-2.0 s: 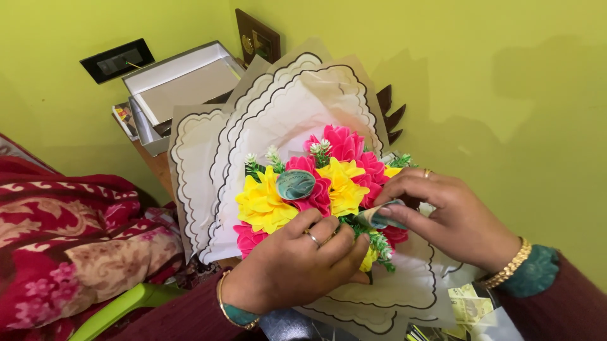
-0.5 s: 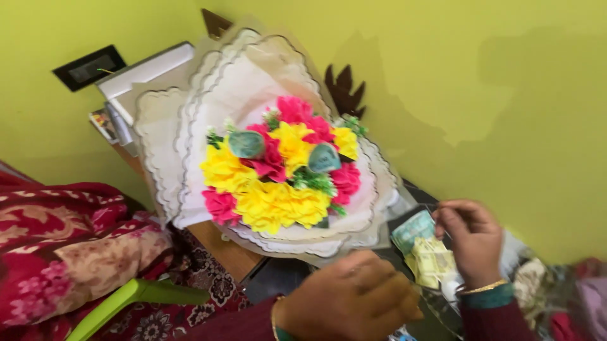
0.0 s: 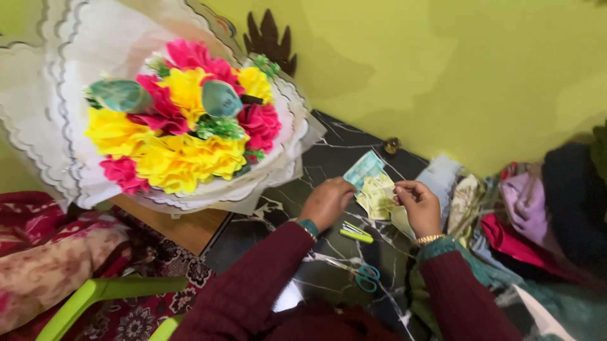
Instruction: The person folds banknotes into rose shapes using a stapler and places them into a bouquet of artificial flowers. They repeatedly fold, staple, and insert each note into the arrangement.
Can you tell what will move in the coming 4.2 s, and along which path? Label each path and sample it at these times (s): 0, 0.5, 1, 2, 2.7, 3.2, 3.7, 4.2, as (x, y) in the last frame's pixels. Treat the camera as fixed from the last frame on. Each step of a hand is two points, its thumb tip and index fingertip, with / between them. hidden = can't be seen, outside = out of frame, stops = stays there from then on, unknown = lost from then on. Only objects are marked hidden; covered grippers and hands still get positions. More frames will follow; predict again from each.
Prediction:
wrapped artificial flower bouquet: (166, 109) (166, 109) (166, 109) (166, 109) (166, 109) (187, 107) (222, 93) (226, 100)
blue fifty-rupee banknote: (362, 169) (362, 169) (364, 163) (388, 173) (349, 197) (339, 199) (328, 200) (314, 202)
yellow banknote: (380, 194) (393, 194) (392, 191) hidden (394, 190) stops
left hand: (353, 195)/(354, 191) (370, 194)/(371, 189) (355, 171)/(347, 167) (371, 187)/(364, 190) (339, 203)/(336, 201) (238, 190)/(222, 184) (249, 170)/(244, 162) (248, 176)/(242, 171)
right hand: (399, 190)/(398, 186) (395, 218)/(393, 212) (390, 218)/(388, 210) (398, 182)/(389, 181) (352, 203)/(349, 200) (342, 205)/(338, 197) (329, 206)/(327, 201) (312, 200)/(311, 195)

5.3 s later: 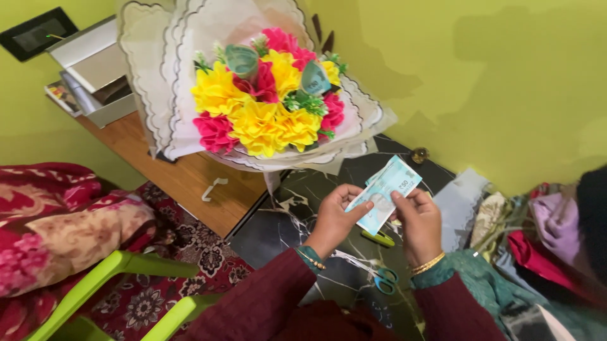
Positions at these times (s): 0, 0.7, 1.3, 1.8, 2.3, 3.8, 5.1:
blue fifty-rupee banknote: (384, 194) (433, 201) (417, 185) (438, 195) (418, 200) (427, 172) (403, 154)
left hand: (371, 205)/(366, 195) (414, 201)/(411, 204) (407, 180)/(404, 183) (419, 213)/(418, 200) (409, 200)/(410, 197) (403, 180)/(398, 173) (382, 188)/(380, 171)
right hand: (396, 195)/(396, 193) (449, 196)/(450, 192) (456, 198)/(449, 193) (449, 203)/(459, 195) (426, 231)/(424, 217) (417, 198)/(426, 189) (391, 188)/(400, 170)

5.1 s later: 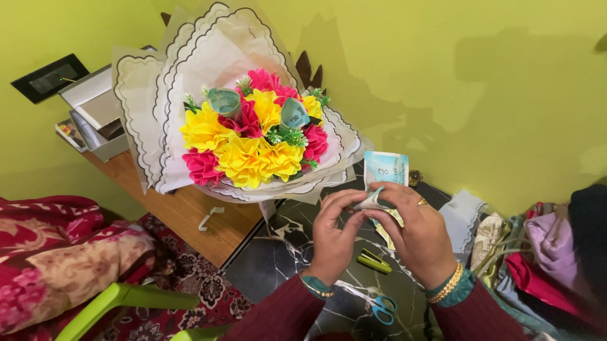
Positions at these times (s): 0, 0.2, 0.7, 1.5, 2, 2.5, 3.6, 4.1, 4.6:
blue fifty-rupee banknote: (382, 180) (381, 180) (384, 190) (387, 191) (394, 193) (399, 194) (411, 208) (400, 207) (418, 207)
left hand: (365, 213)/(363, 197) (364, 213)/(365, 193) (378, 210)/(380, 199) (379, 207)/(378, 198) (400, 212)/(390, 199) (396, 220)/(394, 197) (402, 219)/(387, 190) (404, 216)/(395, 191) (392, 221)/(391, 205)
right hand: (372, 213)/(379, 196) (369, 215)/(377, 194) (388, 212)/(425, 172) (389, 218)/(396, 200) (394, 215)/(401, 198) (396, 227)/(395, 204) (407, 224)/(415, 213) (405, 226)/(411, 210) (417, 224)/(417, 209)

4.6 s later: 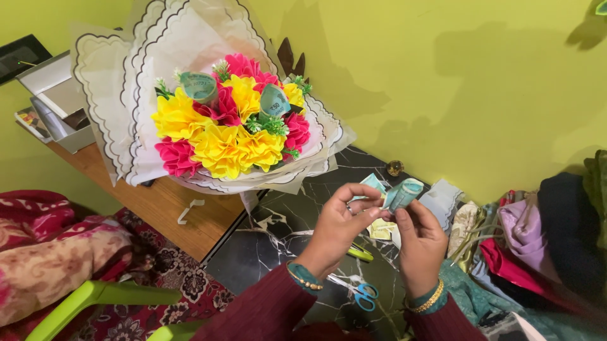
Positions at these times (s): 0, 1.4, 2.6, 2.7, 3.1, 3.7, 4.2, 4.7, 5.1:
blue fifty-rupee banknote: (402, 196) (367, 196) (374, 192) (373, 190) (368, 196) (376, 178) (373, 185) (367, 187) (361, 187)
left hand: (377, 210)/(376, 195) (354, 196)/(349, 182) (364, 210)/(376, 206) (367, 212)/(377, 203) (370, 209)/(367, 194) (361, 202)/(367, 193) (366, 211)/(359, 183) (360, 209)/(351, 198) (359, 203)/(349, 191)
right hand: (401, 213)/(401, 198) (373, 219)/(376, 211) (371, 205)/(379, 201) (371, 207)/(379, 197) (373, 204)/(378, 196) (380, 207)/(386, 195) (368, 202)/(380, 183) (372, 209)/(374, 184) (368, 212)/(367, 208)

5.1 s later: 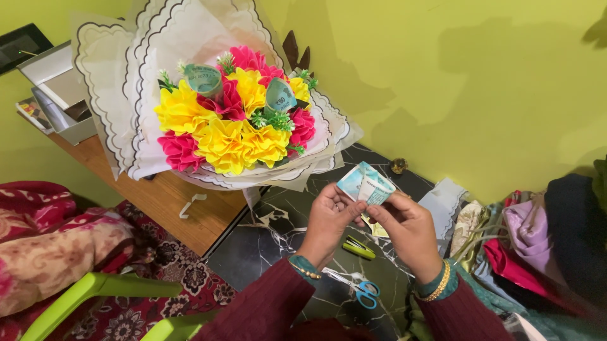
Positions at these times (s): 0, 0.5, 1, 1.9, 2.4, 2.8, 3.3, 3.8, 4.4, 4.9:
blue fifty-rupee banknote: (366, 186) (369, 181) (365, 177) (368, 182) (372, 181) (368, 177) (381, 184) (396, 192) (378, 196) (377, 203)
left hand: (363, 202)/(353, 189) (364, 203)/(359, 191) (363, 201)/(364, 191) (362, 198)/(345, 178) (383, 198)/(370, 182) (371, 194)/(368, 182) (366, 194)/(363, 185) (373, 214)/(375, 195) (368, 211)/(367, 196) (360, 213)/(364, 204)
right hand: (373, 211)/(371, 207) (370, 206)/(368, 193) (371, 203)/(371, 190) (374, 207)/(376, 195) (378, 200)/(387, 193) (375, 203)/(384, 193) (378, 205)/(384, 192) (378, 205)/(386, 192) (391, 203)/(398, 189) (394, 200)/(394, 196)

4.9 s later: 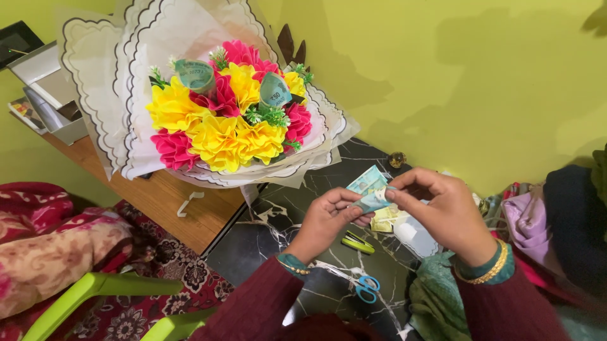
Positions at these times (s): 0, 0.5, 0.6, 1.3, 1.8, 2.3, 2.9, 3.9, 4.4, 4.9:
left hand: (358, 210)/(362, 200) (362, 218)/(366, 207) (366, 221)/(368, 207) (366, 224)/(372, 218) (365, 221)/(356, 205) (360, 195)/(359, 195) (354, 187)/(355, 188) (361, 203)/(367, 196) (360, 198)/(365, 193) (361, 191)/(364, 180)
right hand: (392, 196)/(393, 192) (390, 190)/(395, 187) (389, 189)/(395, 188) (378, 215)/(374, 192) (371, 214)/(372, 205) (370, 224)/(376, 215) (375, 219)/(382, 210) (383, 218)/(386, 208) (393, 219)/(387, 208) (407, 207)/(398, 199)

